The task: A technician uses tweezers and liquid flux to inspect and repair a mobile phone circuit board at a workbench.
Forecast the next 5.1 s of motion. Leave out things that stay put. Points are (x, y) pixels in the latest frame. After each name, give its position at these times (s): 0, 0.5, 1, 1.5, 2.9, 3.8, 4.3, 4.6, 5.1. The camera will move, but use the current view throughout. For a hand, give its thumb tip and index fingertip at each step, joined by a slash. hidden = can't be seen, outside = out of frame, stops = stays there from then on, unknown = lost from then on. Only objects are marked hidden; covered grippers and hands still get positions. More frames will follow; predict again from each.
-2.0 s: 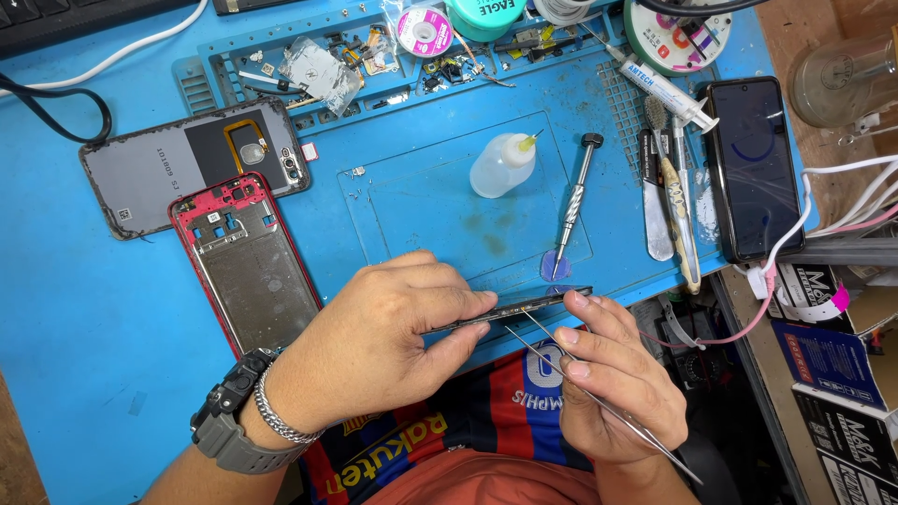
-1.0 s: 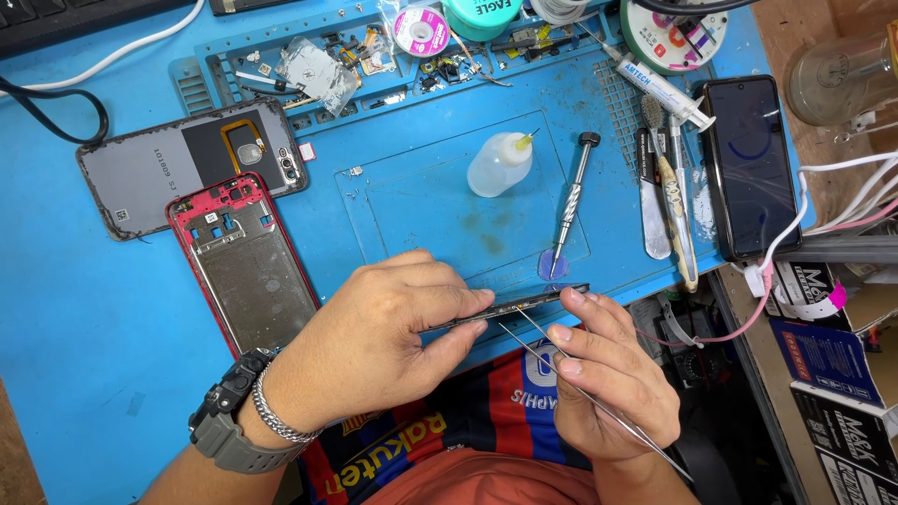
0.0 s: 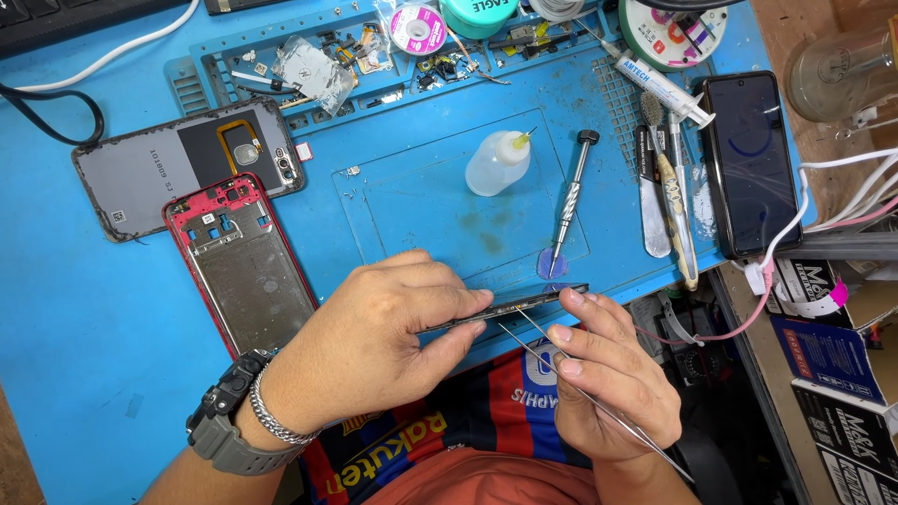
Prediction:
metal tweezers: (599, 397) (602, 400) (601, 400) (602, 398) (576, 395) (580, 394) (581, 406) (578, 419) (594, 395)
right hand: (560, 367)/(564, 366) (564, 368)/(567, 366) (563, 369)/(566, 367) (563, 367)/(568, 366) (535, 363)/(547, 350) (537, 354)/(544, 345) (549, 359)/(552, 364) (554, 415)/(553, 417) (578, 403)/(582, 420)

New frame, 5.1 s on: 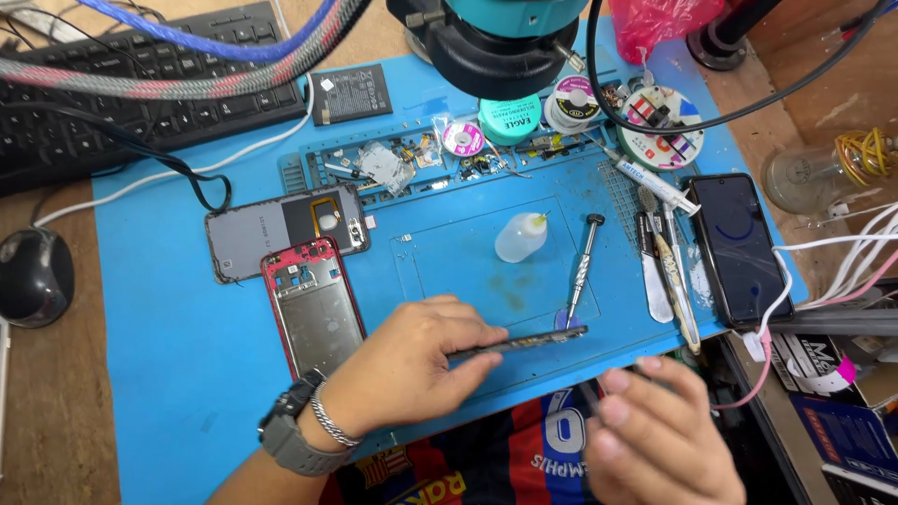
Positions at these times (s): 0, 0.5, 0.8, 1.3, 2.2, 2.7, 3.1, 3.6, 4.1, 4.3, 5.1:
thin black phone body: (508, 344) (466, 307) (488, 360) stops
metal tweezers: (603, 428) (612, 345) (598, 336) (600, 346) (617, 330) (645, 302) (646, 288) (596, 299) (580, 322) (575, 337) (596, 325)
left hand: (501, 358)/(512, 344) (458, 320)/(469, 304) (479, 372)/(489, 362) (485, 374)/(496, 362) (480, 374)/(490, 362) (480, 372)/(491, 361) (481, 372)/(493, 363) stops
right hand: (590, 436)/(593, 449) (581, 313)/(578, 309) (569, 313)/(569, 298) (580, 328)/(562, 319) (590, 321)/(578, 285) (633, 293)/(609, 278) (655, 283)/(618, 256) (583, 294)/(565, 263) (572, 316)/(558, 282) (562, 316)/(545, 280) (584, 311)/(560, 272)

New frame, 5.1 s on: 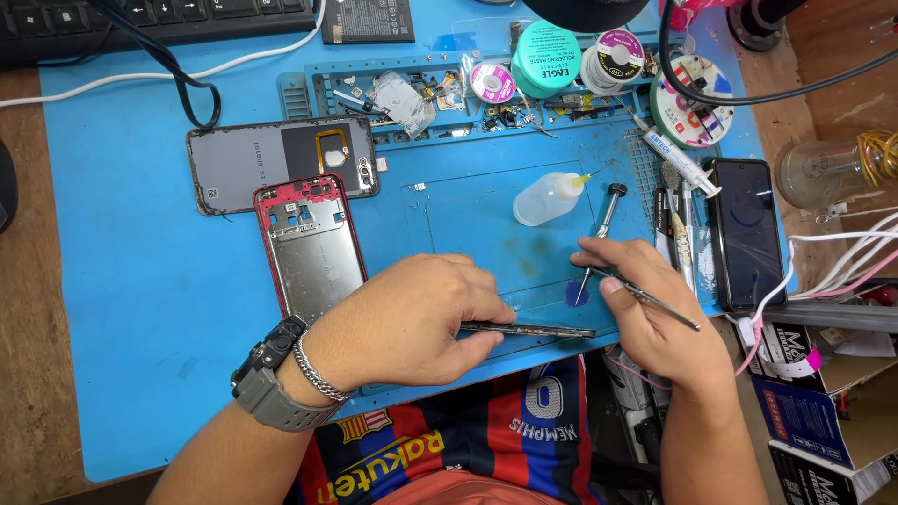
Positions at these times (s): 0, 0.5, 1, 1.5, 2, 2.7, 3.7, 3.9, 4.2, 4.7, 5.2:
metal tweezers: (641, 295) (695, 276) (694, 218) (638, 213) (638, 213) (638, 213) (638, 213) (638, 213) (633, 197) (626, 176) (725, 339)
worn toothbrush: (681, 241) (681, 241) (681, 241) (683, 245) (653, 361) (631, 346) (630, 358) (701, 351) (658, 250) (638, 239) (638, 239)
left hand: (495, 339)/(512, 330) (499, 341)/(511, 327) (503, 339)/(513, 331) (510, 344)/(520, 332) (510, 345)/(519, 331) (515, 349)/(514, 344) (512, 347)/(503, 343) (515, 349)/(515, 339) (520, 335)/(516, 324) (517, 337)/(514, 326) (513, 338)/(512, 329)
right hand: (607, 282)/(582, 240) (651, 260)/(625, 238) (627, 245)/(646, 218) (667, 244)/(684, 239) (642, 372)/(628, 346) (626, 364)/(594, 337) (612, 363)/(583, 336) (697, 363)/(675, 341) (641, 252)/(654, 225) (643, 216)/(642, 225) (659, 332)/(719, 324)

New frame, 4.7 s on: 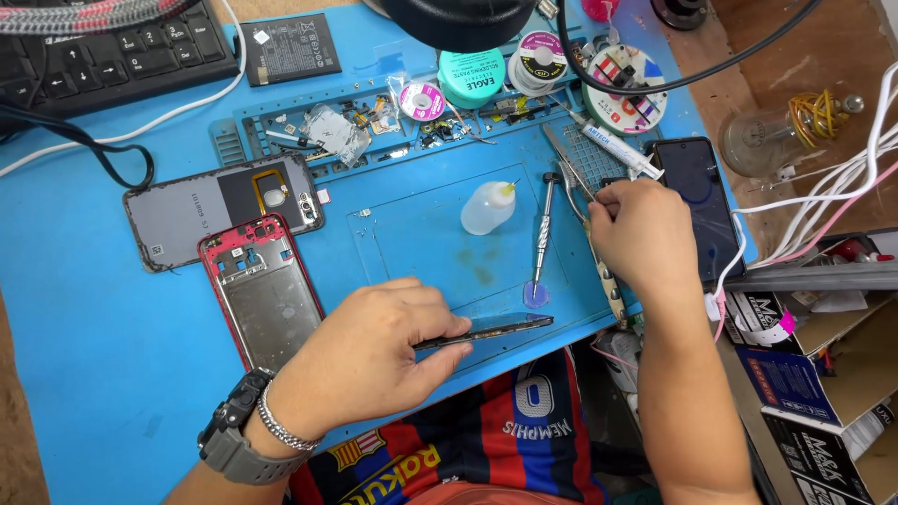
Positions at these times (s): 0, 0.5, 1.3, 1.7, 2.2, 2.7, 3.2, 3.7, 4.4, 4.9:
metal tweezers: (571, 171) (647, 332) (571, 332) stops
right hand: (597, 207)/(598, 215) (608, 326)/(660, 312) (534, 342)/(553, 340) stops

